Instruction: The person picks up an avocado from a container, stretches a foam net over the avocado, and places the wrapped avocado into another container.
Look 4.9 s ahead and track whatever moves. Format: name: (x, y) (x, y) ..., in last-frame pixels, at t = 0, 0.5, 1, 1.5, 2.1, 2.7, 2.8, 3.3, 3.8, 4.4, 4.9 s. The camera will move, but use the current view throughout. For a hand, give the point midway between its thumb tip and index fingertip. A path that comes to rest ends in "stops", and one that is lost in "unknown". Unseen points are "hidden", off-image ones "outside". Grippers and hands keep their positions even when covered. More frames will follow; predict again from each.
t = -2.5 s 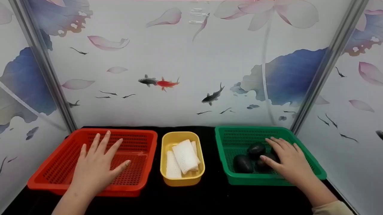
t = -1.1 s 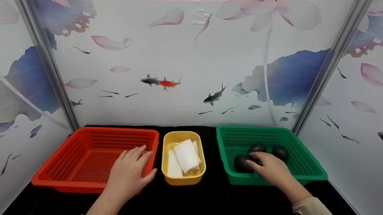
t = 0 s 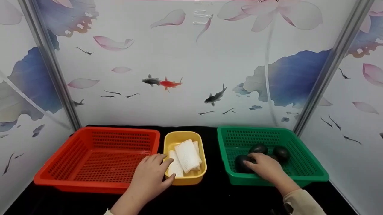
dark avocado: (242, 164) (242, 164) (242, 162) (242, 162) (245, 157) (245, 153) (244, 153) (235, 155) (223, 160) (218, 162) (218, 162)
left hand: (177, 168) (181, 167) (182, 168) (186, 166) (187, 165) (190, 162) (191, 162) (193, 164) (194, 165) (189, 161) (185, 156)
right hand: (247, 160) (245, 161) (243, 161) (244, 161) (247, 158) (245, 152) (244, 152) (235, 154) (224, 159) (219, 161) (219, 161)

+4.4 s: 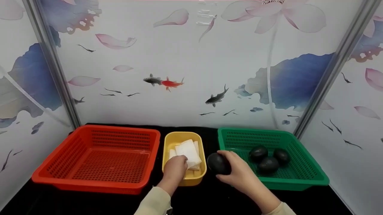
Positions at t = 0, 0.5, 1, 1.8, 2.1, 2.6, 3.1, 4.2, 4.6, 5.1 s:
dark avocado: (219, 164) (219, 163) (221, 164) (224, 165) (224, 165) (224, 165) (223, 165) (230, 169) (230, 174) (228, 178)
white foam net: (189, 153) (190, 154) (191, 153) (195, 158) (194, 157) (194, 157) (191, 155) (190, 163) (190, 167) (191, 172)
left hand: (189, 161) (185, 156) (189, 159) (188, 159) (187, 160) (187, 161) (182, 163) (179, 161) (181, 163) (187, 168)
right hand: (220, 162) (219, 162) (221, 163) (225, 164) (224, 164) (224, 164) (223, 164) (229, 165) (228, 170) (226, 174)

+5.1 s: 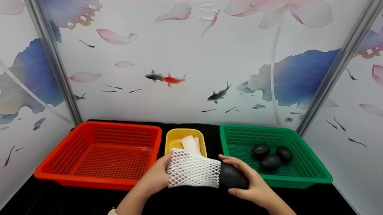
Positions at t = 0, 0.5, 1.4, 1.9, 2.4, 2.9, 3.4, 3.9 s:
dark avocado: (231, 176) (230, 180) (224, 183) (221, 184) (220, 180) (218, 180) (215, 180) (213, 179)
white foam net: (193, 170) (196, 173) (198, 176) (202, 178) stops
left hand: (189, 165) (192, 168) (194, 170) (198, 173) (200, 173) (197, 173) (196, 176) (199, 174)
right hand: (229, 172) (229, 176) (227, 180) (227, 182) (224, 175) (223, 175) (225, 175) (226, 173)

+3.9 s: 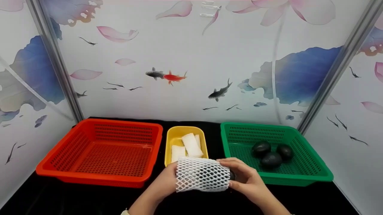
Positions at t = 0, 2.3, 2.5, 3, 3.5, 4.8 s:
dark avocado: (213, 176) (204, 173) (203, 173) (203, 173) (203, 175) (206, 176)
right hand: (227, 170) (225, 167) (226, 165) (226, 159) (216, 171) (220, 169)

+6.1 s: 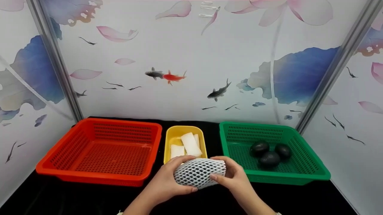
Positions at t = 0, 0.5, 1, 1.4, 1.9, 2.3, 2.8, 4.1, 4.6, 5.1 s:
dark avocado: (198, 173) (183, 163) (157, 148) (141, 144) (135, 142) (134, 149) (136, 154) (140, 160) stops
white foam net: (200, 173) (186, 162) (159, 147) (143, 142) (136, 141) (135, 148) (137, 154) (140, 160) stops
left hand: (200, 171) (185, 162) (159, 149) (143, 145) (136, 145) (135, 150) (136, 154) (136, 150) (151, 143) (167, 147)
right hand: (212, 166) (219, 159) (230, 162) (235, 160) (234, 158) (232, 158) (235, 159) (242, 155) (254, 147) (268, 153)

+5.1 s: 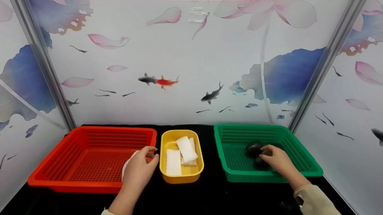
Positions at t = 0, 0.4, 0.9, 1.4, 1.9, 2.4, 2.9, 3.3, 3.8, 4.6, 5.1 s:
dark avocado: (261, 162) (262, 161) (262, 160) (260, 161) (260, 158) (259, 154) (248, 150) (236, 149) (219, 146) stops
left hand: (163, 152) (175, 159) (176, 161) (175, 160) (176, 159) (180, 153) (188, 155) (192, 158) (193, 162) stops
right hand: (262, 153) (262, 156) (265, 158) (263, 160) (261, 160) (258, 155) (248, 149) (235, 147) (220, 145) (218, 147) (218, 147)

